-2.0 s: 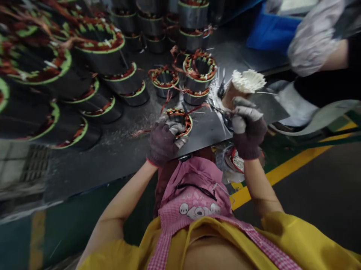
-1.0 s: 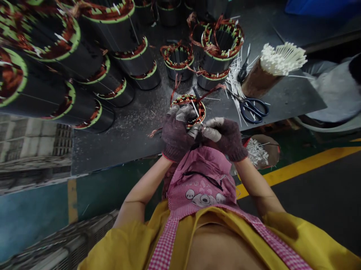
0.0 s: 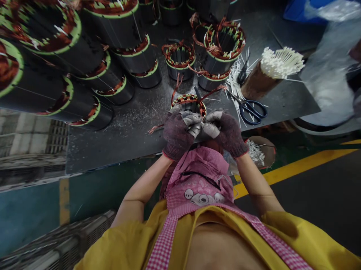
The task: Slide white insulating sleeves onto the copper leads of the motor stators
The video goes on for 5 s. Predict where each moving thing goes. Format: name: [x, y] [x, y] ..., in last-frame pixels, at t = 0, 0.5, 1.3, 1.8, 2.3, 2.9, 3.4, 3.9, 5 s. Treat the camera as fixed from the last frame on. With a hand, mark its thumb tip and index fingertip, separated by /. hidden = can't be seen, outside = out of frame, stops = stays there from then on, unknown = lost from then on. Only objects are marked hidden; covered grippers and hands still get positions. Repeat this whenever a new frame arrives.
thin white sleeve: [203, 122] [215, 117] [233, 101] [234, 100] [225, 100] [228, 99] [224, 90] stops
left hand: [200, 123]/[199, 122] [200, 124]/[198, 119] [196, 126]/[198, 115] [187, 123]/[193, 123] [197, 127]/[193, 122] [191, 128]/[187, 124] [176, 122]/[177, 120] [202, 144]/[194, 131] [193, 125]/[192, 122]
right hand: [200, 124]/[201, 126] [210, 121]/[206, 115] [202, 123]/[195, 118] [203, 123]/[197, 119] [204, 120]/[200, 110] [201, 120]/[196, 121] [195, 118]/[195, 120] [194, 120]/[194, 121] [279, 78]/[277, 78]

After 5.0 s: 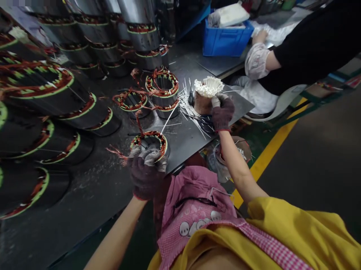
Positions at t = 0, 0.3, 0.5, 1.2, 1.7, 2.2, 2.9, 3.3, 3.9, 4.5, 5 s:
thin white sleeve: [226, 92] [213, 104] [172, 137] [161, 160] [160, 161] [160, 161] [159, 155] [150, 164] [143, 142] stops
thin white sleeve: hidden hidden hidden hidden hidden hidden hidden hidden hidden [225, 92] [200, 128]
left hand: [164, 157]/[160, 156] [164, 157]/[159, 155] [161, 158]/[156, 157] [158, 162]/[154, 160] [160, 161]/[156, 154] [159, 155]/[160, 157] [160, 155]/[160, 155] [163, 156]/[162, 157] [150, 153]/[145, 143] [160, 162]/[160, 155] [164, 154]/[160, 152]
right hand: [216, 96]/[216, 97] [216, 117]/[209, 109] [192, 160]/[184, 160] [178, 178]/[175, 179] [163, 162]/[165, 162] [163, 164]/[167, 163] [160, 160]/[162, 158] [156, 152]/[161, 155] [176, 146]/[176, 148] [216, 97]/[215, 97] unknown

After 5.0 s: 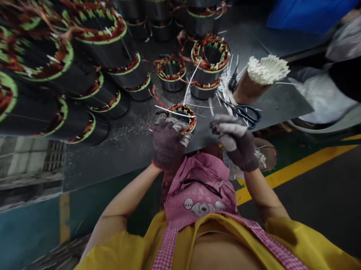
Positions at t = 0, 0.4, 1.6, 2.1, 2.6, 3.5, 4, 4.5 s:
dark-handled scissors: [244, 113] [244, 113] [244, 113] [244, 113] [244, 113] [244, 113] [240, 114] [233, 114]
thin white sleeve: [236, 116] [196, 146] [194, 139] [194, 134] [194, 135] [189, 130] [188, 120] [187, 109]
left hand: [189, 132]/[185, 129] [189, 135]/[185, 127] [186, 136]/[186, 128] [188, 132]/[187, 130] [189, 134]/[189, 133] [187, 133]/[185, 125] [187, 125]/[187, 125] [186, 135]/[185, 129]

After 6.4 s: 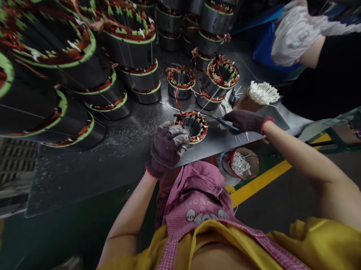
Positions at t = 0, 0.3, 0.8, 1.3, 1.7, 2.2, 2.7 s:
copper-wound motor stator: [191, 128] [190, 129] [192, 129] [145, 127] [138, 124] stops
copper-wound motor stator: [180, 83] [180, 83] [180, 83] [180, 83] [180, 83] [178, 93] [193, 135]
left hand: [187, 143]/[189, 140] [187, 143]/[188, 140] [204, 145]/[206, 133] [159, 132]/[151, 122] [178, 121]/[174, 107] [192, 104]/[182, 100] [199, 153]/[198, 143]

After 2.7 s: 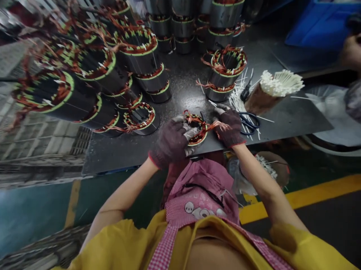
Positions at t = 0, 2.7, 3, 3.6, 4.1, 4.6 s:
copper-wound motor stator: [193, 130] [190, 123] [190, 126] [189, 122] [191, 121] [192, 120]
thin white sleeve: hidden hidden hidden hidden [301, 93] [289, 95]
left hand: [196, 147]/[197, 137] [185, 142]/[196, 132] [187, 136]/[197, 122] [192, 131]/[195, 124] [193, 130]/[196, 127] [197, 127]/[196, 127]
right hand: [210, 122]/[212, 112] [183, 143]/[185, 133] [189, 142]/[194, 134] [220, 121]/[221, 120] [284, 90]/[281, 89] [312, 88]/[308, 88]

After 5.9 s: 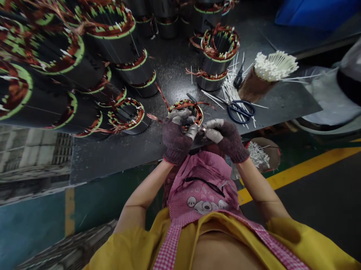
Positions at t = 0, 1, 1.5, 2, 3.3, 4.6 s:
thin white sleeve: [202, 128] [197, 118] [198, 124] [219, 95] stops
thin white sleeve: hidden hidden hidden hidden [295, 75] [270, 85]
left hand: [193, 123]/[190, 116] [194, 127]/[194, 124] [195, 129]/[194, 123] [200, 128]/[197, 121] [188, 134]/[198, 133] [194, 127]/[192, 125]
right hand: [204, 130]/[201, 131] [195, 128]/[196, 128] [200, 128]/[198, 128] unknown

